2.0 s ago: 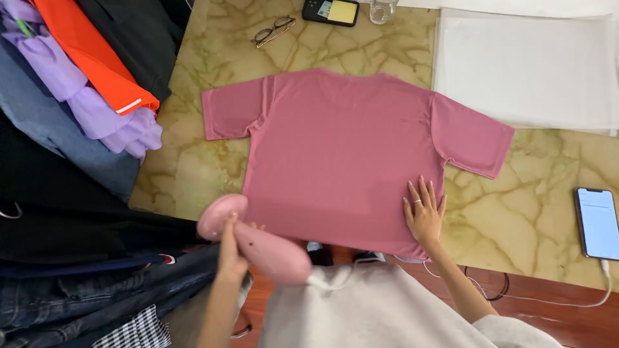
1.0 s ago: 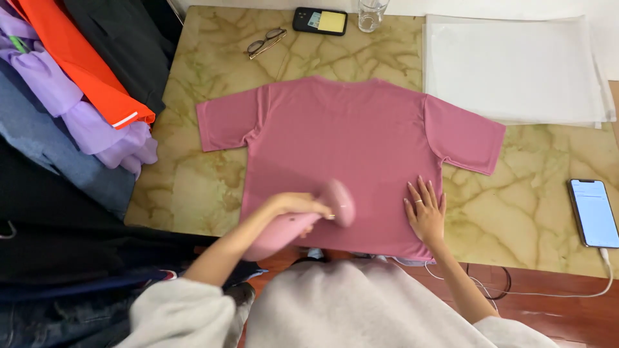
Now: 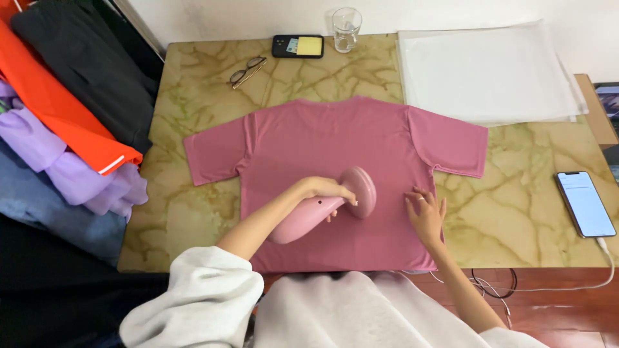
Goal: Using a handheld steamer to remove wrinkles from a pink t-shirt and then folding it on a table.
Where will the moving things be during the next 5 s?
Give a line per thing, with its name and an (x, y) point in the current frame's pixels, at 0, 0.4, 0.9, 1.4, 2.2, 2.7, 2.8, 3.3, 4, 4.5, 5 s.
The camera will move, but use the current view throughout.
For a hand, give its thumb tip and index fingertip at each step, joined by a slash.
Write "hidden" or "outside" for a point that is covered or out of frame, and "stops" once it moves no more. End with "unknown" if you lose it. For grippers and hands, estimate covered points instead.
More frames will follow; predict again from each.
pink handheld steamer: (324, 204) (251, 216) (239, 191) (311, 168) (232, 194) (184, 225) (177, 223) (284, 168) (199, 198) (269, 161) (314, 155)
left hand: (355, 207)/(340, 200) (283, 210)/(273, 210) (271, 185)/(263, 184) (341, 161)/(328, 163) (264, 186)/(254, 191) (221, 219)/(209, 226) (215, 218)/(201, 224) (318, 159)/(305, 166) (231, 186)/(220, 198) (299, 142)/(290, 157) (332, 125)/(322, 138)
right hand: (406, 201)/(406, 195) (391, 193)/(397, 177) (391, 175)/(396, 162) (392, 170)/(401, 154) stops

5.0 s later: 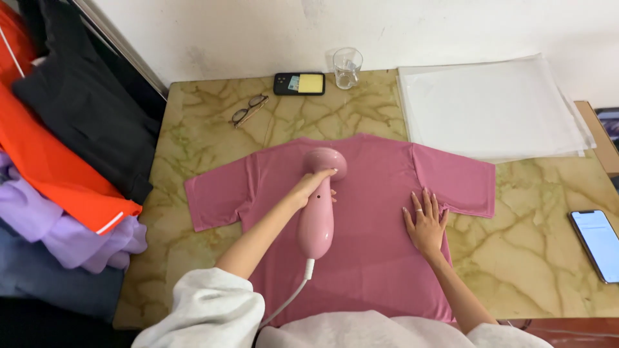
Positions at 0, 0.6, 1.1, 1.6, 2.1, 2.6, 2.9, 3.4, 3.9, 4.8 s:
pink handheld steamer: (319, 200) (312, 174) (294, 195) (279, 195) (276, 210) (270, 183) (283, 241) (224, 317) (281, 316) outside
left hand: (337, 171)/(327, 181) (330, 145)/(321, 156) (306, 162)/(296, 173) (295, 162)/(284, 173) (288, 175)/(275, 187) (282, 151)/(270, 162) (300, 205)/(293, 213) (246, 273)/(239, 278) (302, 277)/(293, 279) (283, 308)/(269, 308)
right hand: (405, 211)/(412, 195) (407, 211)/(414, 194) (408, 210)/(415, 195) (411, 209)/(416, 194) (412, 210)/(417, 195) (415, 210)/(418, 195) (415, 210)/(418, 195) (414, 211)/(416, 196) (428, 220)/(428, 207) (432, 272)/(437, 252)

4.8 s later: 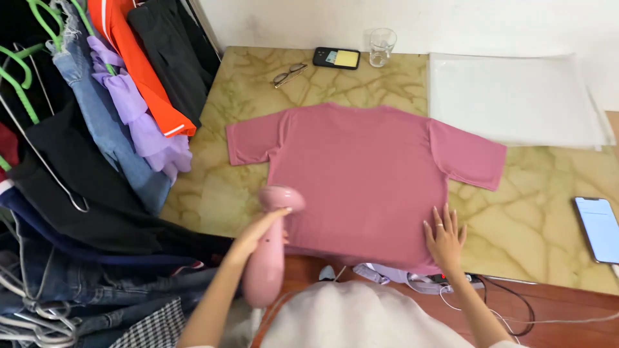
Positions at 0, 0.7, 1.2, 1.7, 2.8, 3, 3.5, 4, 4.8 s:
pink handheld steamer: (270, 244) (247, 274) (323, 276) (249, 296) (250, 283) (248, 289) (237, 260) (231, 192) (257, 136)
left hand: (293, 210)/(281, 219) (265, 239)/(258, 249) (355, 250)/(341, 249) (271, 258)/(267, 271) (266, 246)/(260, 255) (266, 254)/(259, 259) (253, 222)/(247, 229) (249, 163)/(243, 171) (279, 106)/(270, 121)
right hand: (425, 224)/(434, 209) (436, 231)/(442, 215) (435, 230)/(441, 215) (435, 230)/(441, 214) (418, 225)/(426, 209) (399, 227)/(405, 211) (358, 207)/(362, 192) (334, 169)/(339, 155) (333, 170)/(333, 154)

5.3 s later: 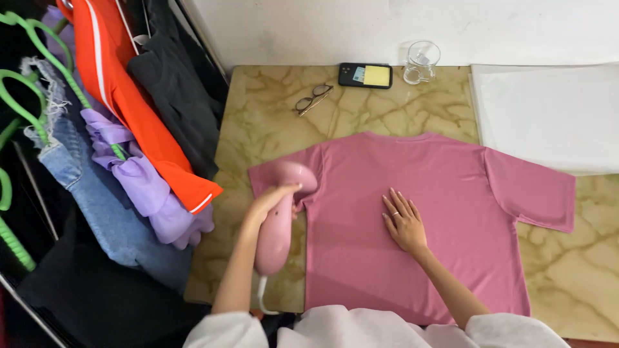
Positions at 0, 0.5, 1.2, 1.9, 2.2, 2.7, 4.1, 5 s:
pink handheld steamer: (279, 216) (293, 194) (260, 222) (293, 165) (274, 197) (266, 200) (257, 190) (259, 240)
left hand: (303, 187)/(295, 200) (316, 165)/(305, 175) (288, 196)/(277, 203) (314, 136)/(302, 148) (300, 172)/(290, 182) (289, 170)/(281, 184) (280, 156)/(268, 170) (281, 205)/(272, 215)

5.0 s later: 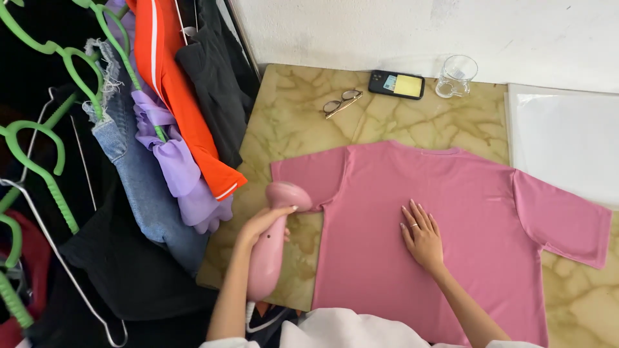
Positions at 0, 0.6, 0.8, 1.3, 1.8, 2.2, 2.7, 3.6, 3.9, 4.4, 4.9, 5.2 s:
pink handheld steamer: (271, 239) (280, 227) (303, 218) (316, 172) (291, 194) (285, 198) (268, 235) (266, 241) stops
left hand: (296, 208)/(286, 216) (307, 197)/(292, 203) (331, 189)/(318, 197) (336, 142)/(327, 155) (307, 162)/(304, 178) (301, 164)/(297, 181) (282, 212)/(270, 219) (361, 260)/(345, 245) (323, 276)/(310, 263) (329, 290)/(313, 275) (327, 297)/(316, 281) (320, 304)/(306, 293)
right hand: (403, 227)/(402, 209) (402, 227)/(402, 210) (402, 228)/(402, 211) (401, 228)/(401, 210) (402, 227)/(402, 210) (402, 227)/(402, 209) (403, 229)/(403, 211) (410, 272)/(410, 252) (512, 314)/(525, 296) (555, 344)/(556, 329) outside outside

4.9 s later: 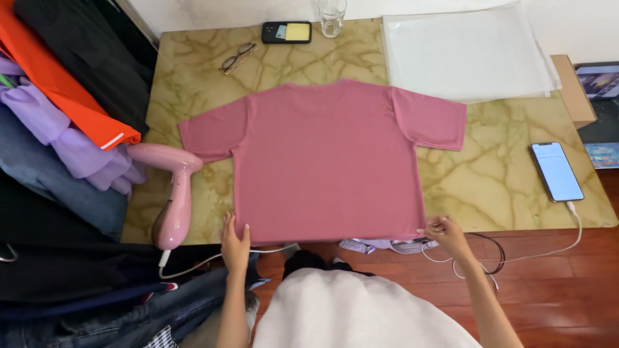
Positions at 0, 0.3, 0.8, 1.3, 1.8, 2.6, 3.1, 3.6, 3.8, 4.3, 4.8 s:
left hand: (246, 226)/(234, 216) (242, 235)/(229, 229) (237, 230)/(230, 237) (225, 204)/(218, 203) (234, 162)/(232, 162) (259, 175)/(252, 163) (270, 173)/(264, 161) (256, 171)/(249, 160) (250, 166)/(244, 153) (242, 151)/(228, 139) (200, 177)/(189, 170)
right hand: (420, 234)/(429, 223) (421, 236)/(429, 227) (424, 233)/(429, 227) (437, 196)/(446, 188) (426, 154)/(431, 154) (383, 168)/(390, 151) (324, 181)/(322, 162) (378, 172)/(381, 156) (373, 166)/(377, 150) (371, 159)/(380, 144) (360, 164)/(364, 149)

